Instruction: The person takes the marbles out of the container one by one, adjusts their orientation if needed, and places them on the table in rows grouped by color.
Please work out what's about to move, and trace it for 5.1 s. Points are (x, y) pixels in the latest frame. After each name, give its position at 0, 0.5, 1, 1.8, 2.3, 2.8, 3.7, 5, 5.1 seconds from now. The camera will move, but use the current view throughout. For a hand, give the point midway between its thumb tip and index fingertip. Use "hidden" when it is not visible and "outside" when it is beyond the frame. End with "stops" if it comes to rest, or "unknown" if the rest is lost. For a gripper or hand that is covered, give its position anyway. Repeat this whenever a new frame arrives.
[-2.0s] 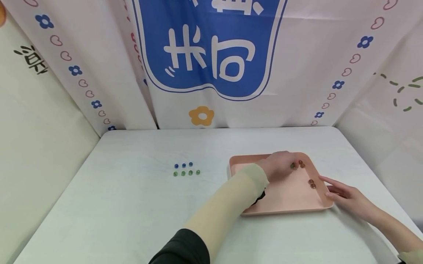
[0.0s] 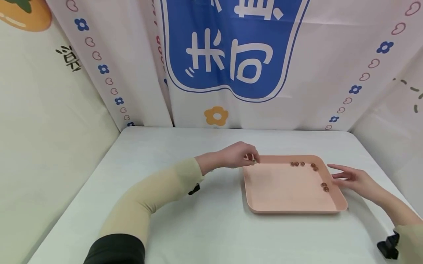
green glass marble: (254, 161) (228, 157) (205, 159) (213, 163) (221, 166) stops
left hand: (251, 163) (223, 160) (200, 161) (208, 163) (215, 167) (214, 169) (219, 164) (286, 169) (288, 169)

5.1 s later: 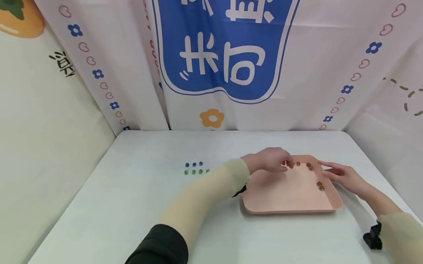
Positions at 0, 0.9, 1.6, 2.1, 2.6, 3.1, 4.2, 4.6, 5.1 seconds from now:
amber glass marble: (321, 188) (321, 188) (319, 185) (318, 181) (313, 178) (310, 182) (281, 173) (258, 174) (228, 179)
left hand: (283, 169) (305, 184) (313, 188) (315, 183) (309, 180) (303, 182) (277, 175) (254, 176) (224, 181)

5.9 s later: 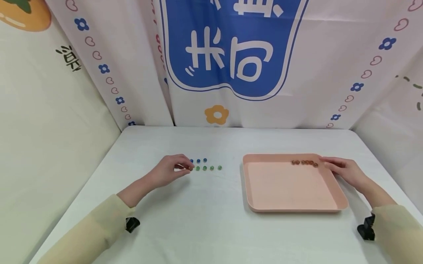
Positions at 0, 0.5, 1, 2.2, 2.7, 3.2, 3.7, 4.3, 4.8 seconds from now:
left hand: (187, 170) (183, 174) (183, 177) (219, 161) (264, 153) (287, 158) (290, 163) (288, 167) (285, 166)
right hand: (316, 160) (316, 160) (315, 159) (315, 159) (316, 159) (323, 173) (325, 180) stops

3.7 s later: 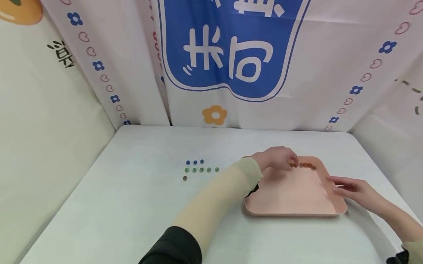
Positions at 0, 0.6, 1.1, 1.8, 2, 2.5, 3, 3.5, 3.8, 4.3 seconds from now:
amber glass marble: (291, 164) (292, 167) (291, 170) (294, 163) (294, 162) (280, 170) (243, 163) (208, 164) (198, 169) (194, 176)
left hand: (288, 166) (287, 169) (283, 168) (289, 165) (289, 164) (274, 171) (237, 164) (203, 165) (193, 169) (188, 177)

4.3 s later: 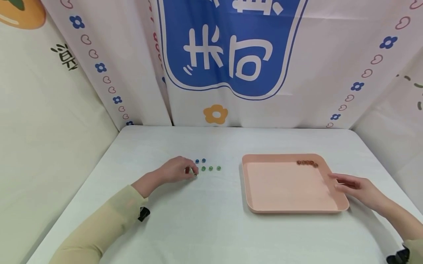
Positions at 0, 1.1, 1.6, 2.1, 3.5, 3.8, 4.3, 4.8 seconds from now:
amber glass marble: (299, 162) (299, 162) (299, 162) (299, 162) (298, 163) (296, 167) (296, 168) (291, 169)
left hand: (190, 176) (194, 166) (233, 167) (265, 161) (292, 167) (289, 167) (291, 168) (285, 169)

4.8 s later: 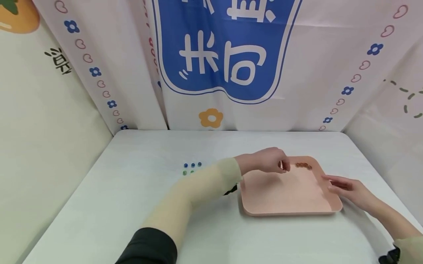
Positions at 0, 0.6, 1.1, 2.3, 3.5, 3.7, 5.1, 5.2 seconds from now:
amber glass marble: (286, 171) (260, 179) (233, 175) (199, 179) stops
left hand: (280, 172) (255, 180) (228, 175) (194, 180) (231, 168) (245, 168) (294, 169) (293, 169)

